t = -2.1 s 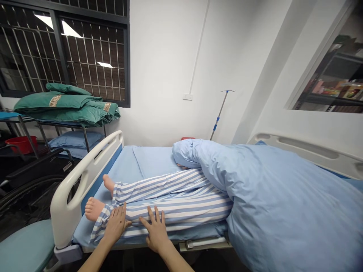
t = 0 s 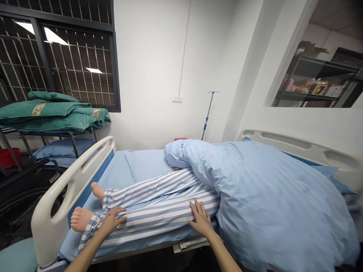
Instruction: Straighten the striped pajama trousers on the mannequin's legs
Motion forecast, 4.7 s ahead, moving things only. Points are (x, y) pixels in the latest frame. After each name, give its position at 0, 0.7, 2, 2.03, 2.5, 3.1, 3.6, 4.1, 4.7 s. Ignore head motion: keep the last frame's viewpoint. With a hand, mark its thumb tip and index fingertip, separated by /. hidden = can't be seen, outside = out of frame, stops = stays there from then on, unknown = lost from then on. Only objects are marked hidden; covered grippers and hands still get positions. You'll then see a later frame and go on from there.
left hand: (125, 217)/(125, 211) (127, 224)/(126, 211) (126, 226)/(125, 212) (126, 226)/(125, 212) (123, 226)/(126, 212) (122, 225)/(126, 212) (123, 225)/(126, 211) (121, 223)/(124, 211) (123, 220)/(126, 209)

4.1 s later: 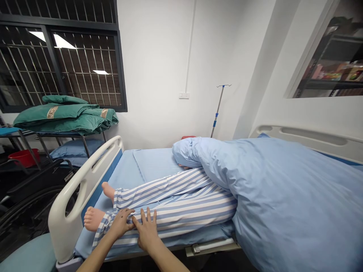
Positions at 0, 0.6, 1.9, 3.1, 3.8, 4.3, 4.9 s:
right hand: (135, 239)/(133, 217) (139, 234)/(138, 213) (135, 234)/(134, 215) (134, 230)/(134, 214) (134, 232)/(133, 216) (137, 232)/(135, 215) (151, 226)/(149, 209)

